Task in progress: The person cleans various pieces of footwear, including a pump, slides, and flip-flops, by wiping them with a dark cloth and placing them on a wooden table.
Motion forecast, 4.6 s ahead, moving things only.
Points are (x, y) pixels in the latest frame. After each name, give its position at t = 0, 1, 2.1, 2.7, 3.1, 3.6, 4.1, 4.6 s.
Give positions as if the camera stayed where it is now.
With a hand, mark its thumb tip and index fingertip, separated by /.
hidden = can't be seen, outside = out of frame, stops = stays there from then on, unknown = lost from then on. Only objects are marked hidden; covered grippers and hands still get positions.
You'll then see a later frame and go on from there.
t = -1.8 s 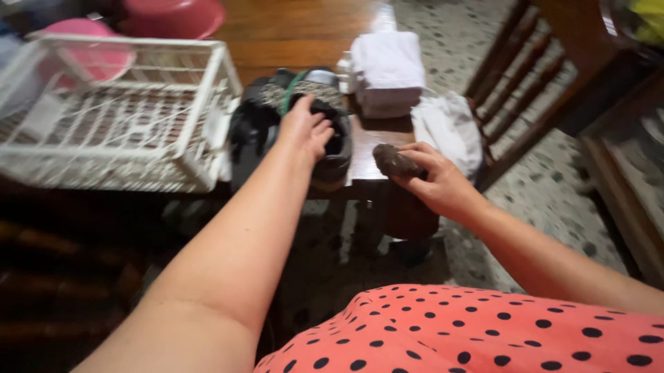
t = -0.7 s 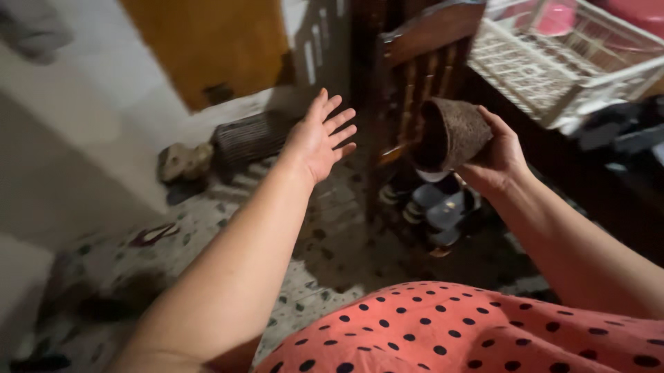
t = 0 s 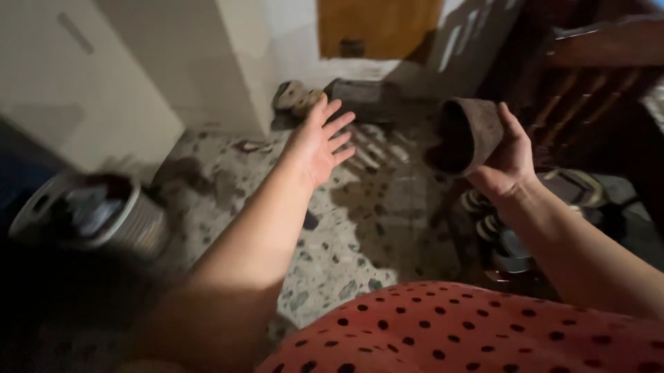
dark brown cloth: (469, 136) (251, 101) (236, 46) (241, 37) (249, 45) (269, 62) (276, 67) (272, 69)
left hand: (322, 98)/(337, 104) (68, 123)/(92, 141) (21, 20)/(77, 35) outside outside/(190, 5) (211, 20)/(229, 37) (236, 44)/(248, 60) (253, 54)/(263, 67)
right hand: (502, 101)/(458, 98) (265, 90)/(238, 76) (248, 28)/(226, 26) (247, 22)/(246, 23) (259, 28)/(254, 29) (279, 45)/(278, 54) (285, 49)/(282, 58) (280, 52)/(280, 57)

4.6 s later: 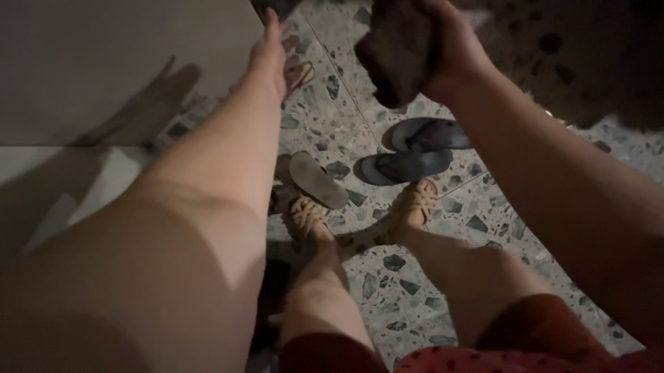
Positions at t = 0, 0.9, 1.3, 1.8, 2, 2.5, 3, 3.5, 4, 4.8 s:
dark brown cloth: (397, 52) (356, 91) (343, 110) (371, 143) (387, 149) (447, 166) (462, 185) (500, 158) (350, 10) (456, 67)
maroon slingback pump: (298, 76) (256, 91) (257, 94) (335, 138) (348, 144) (367, 121) (411, 79) (336, 102) (350, 224) (383, 195)
left hand: (270, 14)/(291, 24) (289, 73)/(288, 80) (286, 96)/(282, 96) (341, 130)/(332, 111) (359, 127)/(348, 96) (416, 132)/(437, 120) (306, 68)/(376, 54) (236, 29)/(335, 39) (254, 62)/(390, 62) (341, 31)/(420, 18)
right hand: outside/(391, 3) (367, 65)/(356, 73) (350, 85)/(339, 96) (376, 117)/(366, 130) (396, 111)/(385, 126) (449, 112)/(424, 128) (504, 112)/(439, 128) (575, 92)/(513, 115) (355, 50)/outside (436, 57)/outside

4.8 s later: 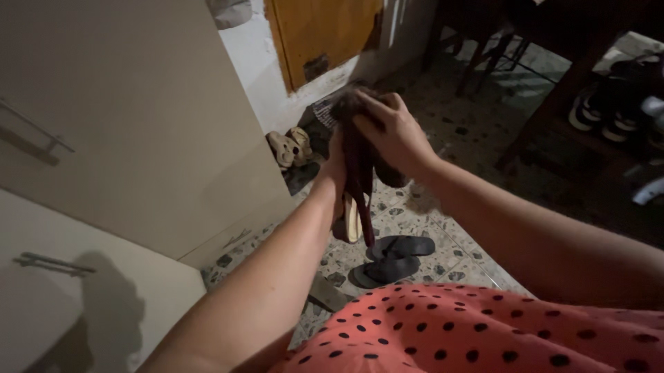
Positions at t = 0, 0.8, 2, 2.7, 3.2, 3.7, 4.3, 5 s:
dark brown cloth: (365, 122) (472, 137) (663, 185) (640, 208) (617, 167) (572, 186) (572, 179) (585, 189)
maroon slingback pump: (358, 181) (431, 175) (592, 170) (604, 145) (592, 134) (557, 113) (549, 99) (584, 112)
left hand: (332, 127)/(360, 124) (444, 119)/(464, 138) (596, 114)/(619, 165) (596, 86)/(625, 130) (590, 72)/(607, 113) (544, 63)/(552, 93) (535, 51)/(553, 80) (603, 73)/(564, 114)
right hand: (358, 119)/(357, 89) (463, 117)/(474, 86) outside/(639, 139) (614, 159)/(617, 138) (598, 152)/(589, 141) (569, 202)/(559, 188) (567, 188)/(559, 171) (566, 190)/(572, 166)

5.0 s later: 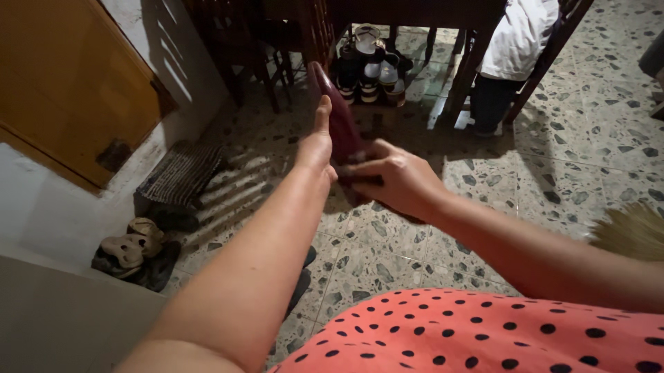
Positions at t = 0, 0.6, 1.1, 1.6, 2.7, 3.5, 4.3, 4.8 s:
dark brown cloth: (365, 181) (360, 175) (367, 167) (377, 199) (415, 197) (423, 190) (402, 206) (423, 197)
maroon slingback pump: (337, 122) (332, 123) (334, 146) (347, 143) (326, 142) (322, 146) (332, 133) (334, 153)
left hand: (324, 96)/(331, 126) (304, 94)/(320, 129) (303, 124)/(345, 135) (322, 120)/(356, 134) (305, 106)/(330, 113) (280, 111)/(316, 117) (304, 91)/(323, 109) (299, 110)/(333, 118)
right hand: (356, 189)/(348, 170) (356, 187)/(349, 168) (370, 181)/(365, 157) (383, 158)/(376, 152) (385, 180)/(372, 175) (394, 151)/(386, 151) (370, 181)/(362, 170) (398, 174)/(385, 153)

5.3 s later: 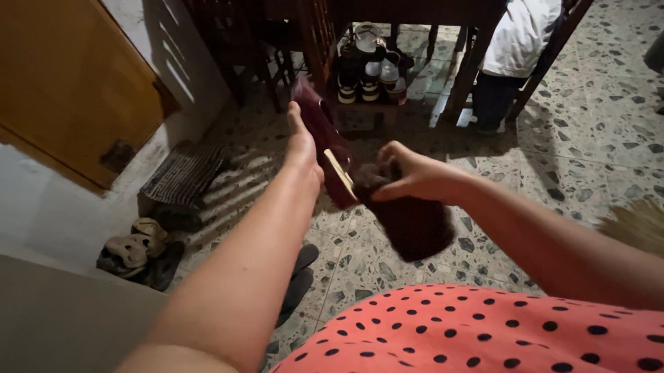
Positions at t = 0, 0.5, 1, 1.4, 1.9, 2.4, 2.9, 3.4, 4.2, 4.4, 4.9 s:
dark brown cloth: (408, 214) (387, 168) (412, 131) (398, 138) (403, 169) (415, 186) (418, 162) (424, 96) (394, 147) (388, 170) (405, 150)
maroon slingback pump: (326, 143) (357, 166) (372, 183) (367, 170) (368, 140) (386, 138) (397, 99) (394, 98) (370, 100) (363, 97) (364, 88)
left hand: (290, 102)/(322, 112) (343, 121)/(369, 147) (378, 130)/(371, 173) (365, 120)/(384, 159) (332, 102)/(373, 114) (357, 93)/(347, 106) (391, 76)/(410, 84) (403, 67)/(421, 69) (378, 50)/(397, 63) (354, 47)/(377, 51) (341, 51)/(362, 57)
right hand: (374, 202)/(376, 164) (364, 136)/(364, 124) (403, 90)/(402, 84) (386, 106)/(383, 92) (398, 127)/(385, 134) (403, 138)/(398, 142) (405, 132)/(411, 115) (425, 49)/(437, 29) (384, 122)/(380, 96) (386, 155)/(379, 126) (396, 128)/(392, 104)

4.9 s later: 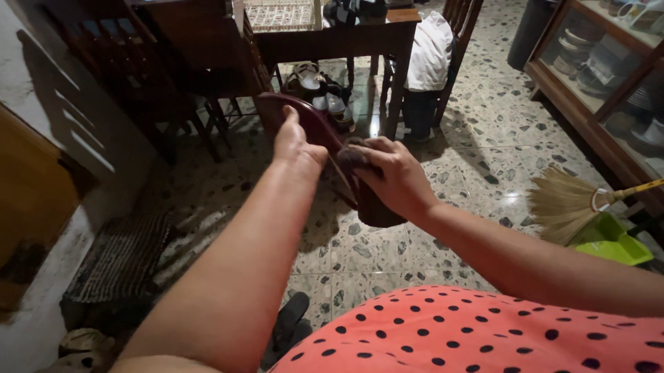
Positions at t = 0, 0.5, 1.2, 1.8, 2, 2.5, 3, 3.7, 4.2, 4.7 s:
dark brown cloth: (370, 190) (395, 180) (449, 137) (483, 149) (483, 169) (468, 150) (435, 134) (404, 97) (426, 90) (434, 104)
maroon slingback pump: (313, 135) (330, 128) (414, 128) (421, 141) (430, 135) (435, 97) (376, 91) (364, 104) (378, 144) (387, 150)
left hand: (286, 104)/(306, 106) (296, 98)/(315, 110) (419, 88)/(440, 103) (451, 153)/(451, 138) (442, 162)/(453, 144) (418, 85)/(384, 85) (346, 60)/(387, 74) (345, 67)/(372, 87) (385, 113)/(387, 142) (398, 114)/(403, 133)
right hand: (357, 170)/(350, 149) (390, 164)/(386, 143) (462, 86)/(447, 103) (480, 99)/(466, 120) (459, 140)/(458, 139) (472, 107)/(457, 115) (442, 78)/(432, 99) (397, 81)/(391, 57) (415, 71)/(408, 57) (432, 72)/(420, 67)

